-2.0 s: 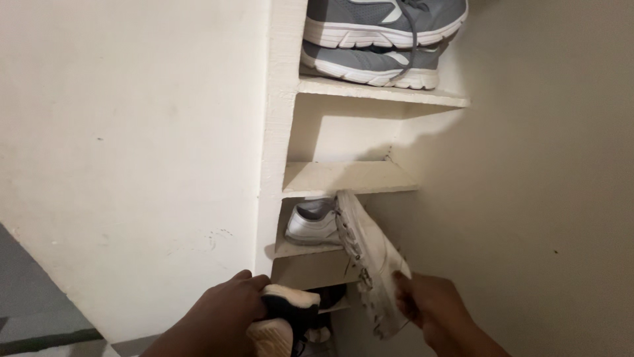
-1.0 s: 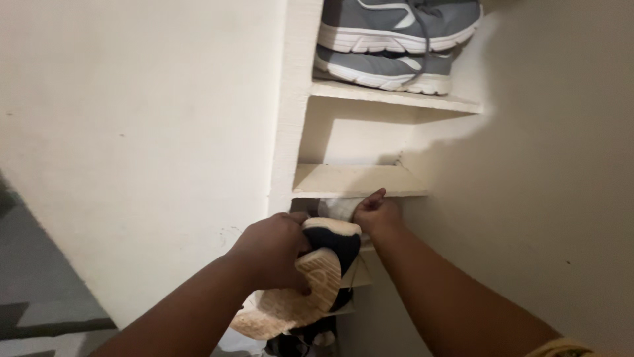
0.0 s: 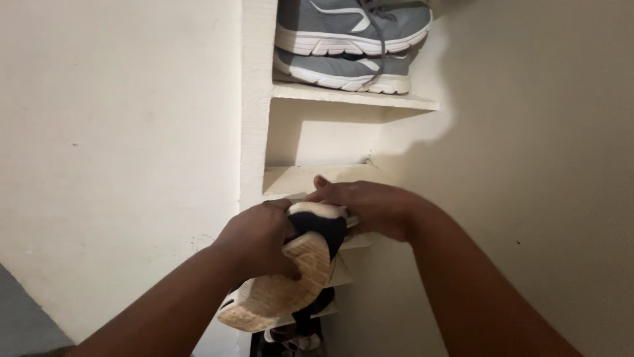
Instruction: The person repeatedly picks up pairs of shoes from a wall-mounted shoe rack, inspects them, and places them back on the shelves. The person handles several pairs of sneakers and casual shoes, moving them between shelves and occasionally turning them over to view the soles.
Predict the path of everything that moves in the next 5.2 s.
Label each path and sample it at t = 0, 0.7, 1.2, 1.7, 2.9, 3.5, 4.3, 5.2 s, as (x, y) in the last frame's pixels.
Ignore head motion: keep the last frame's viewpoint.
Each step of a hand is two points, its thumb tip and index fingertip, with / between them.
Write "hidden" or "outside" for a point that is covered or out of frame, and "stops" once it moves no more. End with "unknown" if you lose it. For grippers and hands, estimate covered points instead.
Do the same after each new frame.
navy slip-on shoe: (319, 224) (358, 225) (402, 198) (341, 172) (319, 171) stops
navy slip-on shoe: (277, 285) (324, 257) (297, 271) (295, 274) (336, 144) (355, 139) (357, 136) (354, 133)
left hand: (296, 283)/(286, 250) (314, 264)/(330, 229) (310, 268)/(297, 238) (305, 268)/(276, 245) (293, 112)/(297, 99) (307, 129)/(310, 91) stops
right hand: (318, 179)/(308, 208) (361, 209)/(349, 225) (404, 178)/(413, 154) (355, 199)/(343, 179) (346, 163)/(347, 138) (340, 157)/(329, 133) (344, 152)/(346, 130) (350, 147)/(354, 127)

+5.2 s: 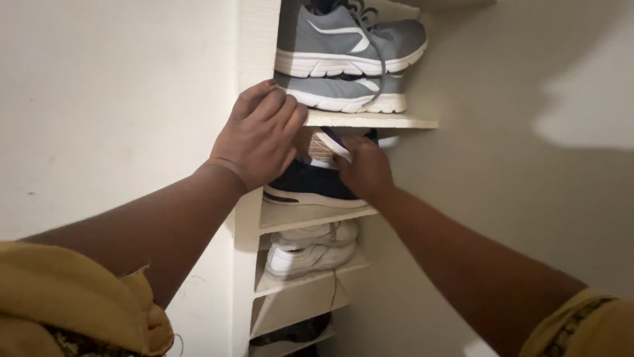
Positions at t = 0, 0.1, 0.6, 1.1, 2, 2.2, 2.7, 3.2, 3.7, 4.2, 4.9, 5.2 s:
navy slip-on shoe: (339, 147) (341, 148) (338, 157) (331, 160) (309, 149) stops
gray running shoe: (349, 44) (349, 44) (349, 44) (349, 44) (345, 21) (429, 34) (422, 132) (404, 187) (391, 144) (390, 146) (389, 215) (367, 285)
gray running shoe: (342, 93) (342, 93) (342, 93) (342, 93) (342, 93) (342, 93) (317, 64) (318, 64) (341, 77) (317, 95) (327, 150) (312, 238)
left hand: (294, 141)/(299, 106) (295, 141)/(300, 108) (293, 141)/(301, 108) (288, 137)/(301, 111) (282, 132)/(293, 102) (287, 139)/(292, 100) (318, 87)/(316, 27) (326, 95)/(319, 40) (359, 104)/(382, 68) (395, 46)/(371, 75) (405, 166)/(354, 147) (386, 248)/(343, 217)
right hand: (335, 160)/(338, 141) (331, 162)/(335, 145) (319, 180)/(330, 157) (338, 169)/(336, 164) (335, 60)/outside (409, 75)/(446, 7) (440, 152)/(434, 105) (399, 177)/(410, 163) (401, 123)/(389, 98) (449, 66)/(419, 80) (436, 134)/(378, 130) (385, 189)/(365, 186)

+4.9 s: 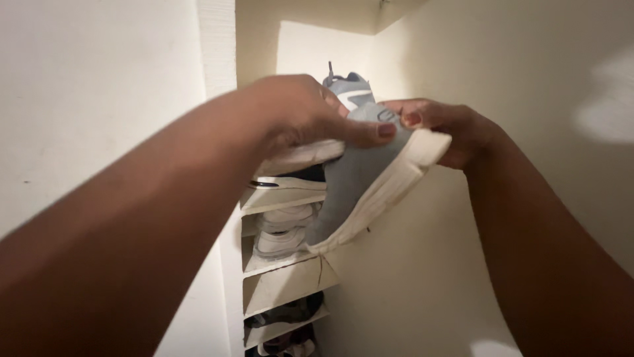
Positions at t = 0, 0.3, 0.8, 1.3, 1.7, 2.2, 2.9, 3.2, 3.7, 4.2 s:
navy slip-on shoe: (287, 180) (287, 180) (287, 180) (287, 180) (287, 180) (287, 180) (295, 179) (312, 137) (311, 44) (305, 64)
navy slip-on shoe: (303, 137) (303, 137) (321, 169) (322, 155) (378, 64) (305, 93) stops
gray running shoe: (371, 178) (358, 245) (334, 325) (315, 316) (324, 288) (329, 293) (326, 291) (323, 287) (314, 283) (313, 274)
gray running shoe: (317, 124) (307, 203) (308, 254) (290, 248) (300, 224) (302, 229) (299, 227) (300, 222) (294, 219) (288, 212)
left hand: (385, 143)/(342, 135) (373, 219)/(336, 202) (359, 327)/(326, 295) (334, 312)/(310, 284) (337, 287)/(317, 260) (343, 290)/(322, 261) (341, 287)/(319, 256) (341, 285)/(326, 250) (330, 281)/(311, 252) (331, 271)/(309, 239)
right hand: (411, 118)/(364, 123) (371, 173)/(355, 176) (298, 198)/(296, 158) (336, 171)/(341, 152) (402, 47)/(400, 22) (286, 125)/(292, 120) (304, 191)/(304, 166) (331, 135)/(331, 118) (303, 45)/(308, 18) (294, 60)/(295, 36)

